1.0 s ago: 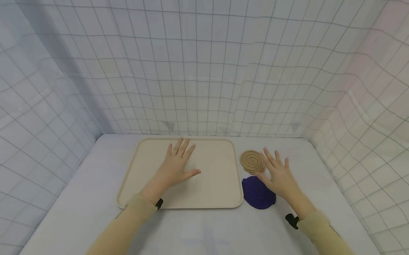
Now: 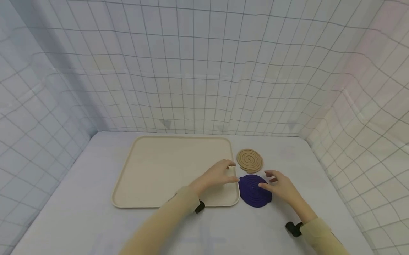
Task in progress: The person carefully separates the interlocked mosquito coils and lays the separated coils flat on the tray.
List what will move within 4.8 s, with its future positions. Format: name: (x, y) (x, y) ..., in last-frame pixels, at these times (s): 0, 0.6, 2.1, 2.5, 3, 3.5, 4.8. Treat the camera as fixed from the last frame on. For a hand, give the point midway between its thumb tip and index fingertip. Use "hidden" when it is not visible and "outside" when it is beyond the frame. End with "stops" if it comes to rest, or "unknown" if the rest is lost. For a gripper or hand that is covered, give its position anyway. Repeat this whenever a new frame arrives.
purple spiral mosquito coil: (254, 191) (255, 191) (259, 187) (256, 180) (242, 177) (222, 175) (207, 188)
purple spiral mosquito coil: (254, 191) (255, 191) (259, 187) (256, 180) (242, 177) (222, 175) (207, 188)
left hand: (231, 171) (240, 178) (241, 177) (240, 169) (228, 163) (205, 161) (190, 175)
right hand: (255, 177) (257, 183) (261, 181) (260, 177) (242, 173) (223, 171) (217, 182)

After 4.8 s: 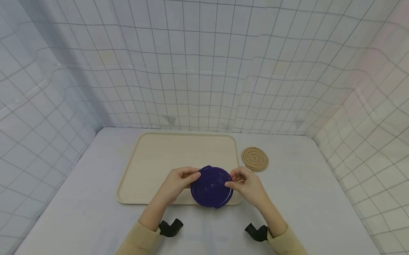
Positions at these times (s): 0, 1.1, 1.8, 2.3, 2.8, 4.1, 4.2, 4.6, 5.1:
purple spiral mosquito coil: (212, 187) (211, 194) (210, 193) (212, 199) (211, 201) (211, 203) (211, 203) (211, 203) (209, 194)
purple spiral mosquito coil: (212, 187) (211, 194) (210, 193) (212, 198) (212, 200) (211, 201) (211, 201) (212, 201) (216, 191)
left hand: (195, 174) (198, 178) (192, 181) (196, 184) (193, 190) (194, 193) (194, 193) (193, 195) (190, 192)
right hand: (221, 181) (219, 184) (219, 186) (216, 188) (215, 189) (212, 194) (212, 194) (215, 193) (223, 187)

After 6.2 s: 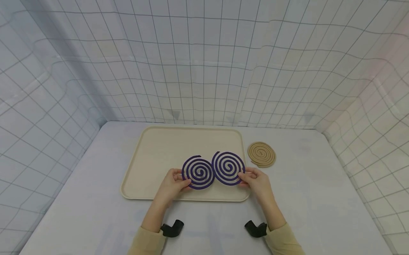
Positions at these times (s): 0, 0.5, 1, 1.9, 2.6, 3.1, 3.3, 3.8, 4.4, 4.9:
purple spiral mosquito coil: (199, 172) (194, 177) (190, 181) stops
purple spiral mosquito coil: (228, 168) (229, 169) (227, 172) (226, 181) (225, 182) (230, 183) stops
left hand: (181, 176) (175, 181) (167, 181) (168, 174) (176, 166) (201, 161) (213, 159) (239, 148) (248, 147) (249, 148)
right hand: (234, 171) (235, 171) (234, 173) (232, 180) (235, 179) (251, 168) (258, 165) (269, 156) (268, 156) (266, 157)

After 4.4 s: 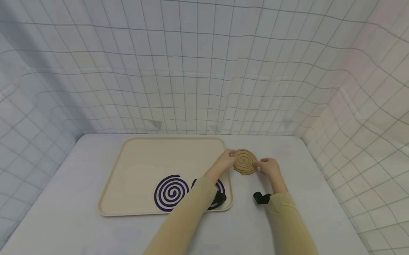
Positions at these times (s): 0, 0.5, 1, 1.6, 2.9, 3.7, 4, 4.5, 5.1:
interlocked pair of tan mosquito coils: (245, 161) (246, 162) (246, 161) (231, 168) (194, 212) stops
left hand: (230, 154) (232, 155) (228, 155) (214, 165) (185, 198) (184, 195) (182, 198) (181, 203) (181, 201)
right hand: (251, 162) (249, 163) (250, 160) (234, 167) (199, 198) stops

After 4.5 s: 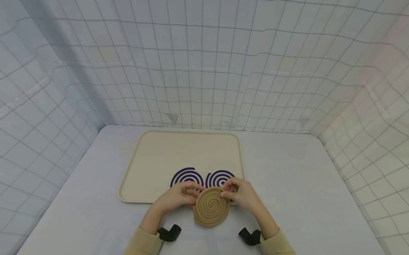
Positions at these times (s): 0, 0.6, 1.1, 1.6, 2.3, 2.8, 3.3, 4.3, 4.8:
right hand: (215, 192) (216, 194) (214, 196) (213, 196) (211, 198) (213, 200) (215, 199) (211, 201) (210, 202)

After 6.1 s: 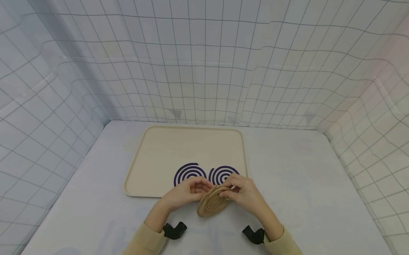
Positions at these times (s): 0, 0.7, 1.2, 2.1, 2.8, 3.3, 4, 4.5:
interlocked pair of tan mosquito coils: (213, 201) (211, 202) (212, 204) (208, 202) (207, 208) (209, 209) (217, 196) (219, 180)
left hand: (205, 192) (201, 191) (204, 193) (198, 192) (202, 202) (200, 204) (203, 192) (207, 182)
right hand: (214, 192) (213, 195) (210, 197) (213, 202) (209, 204) (215, 201) (217, 182) (217, 182)

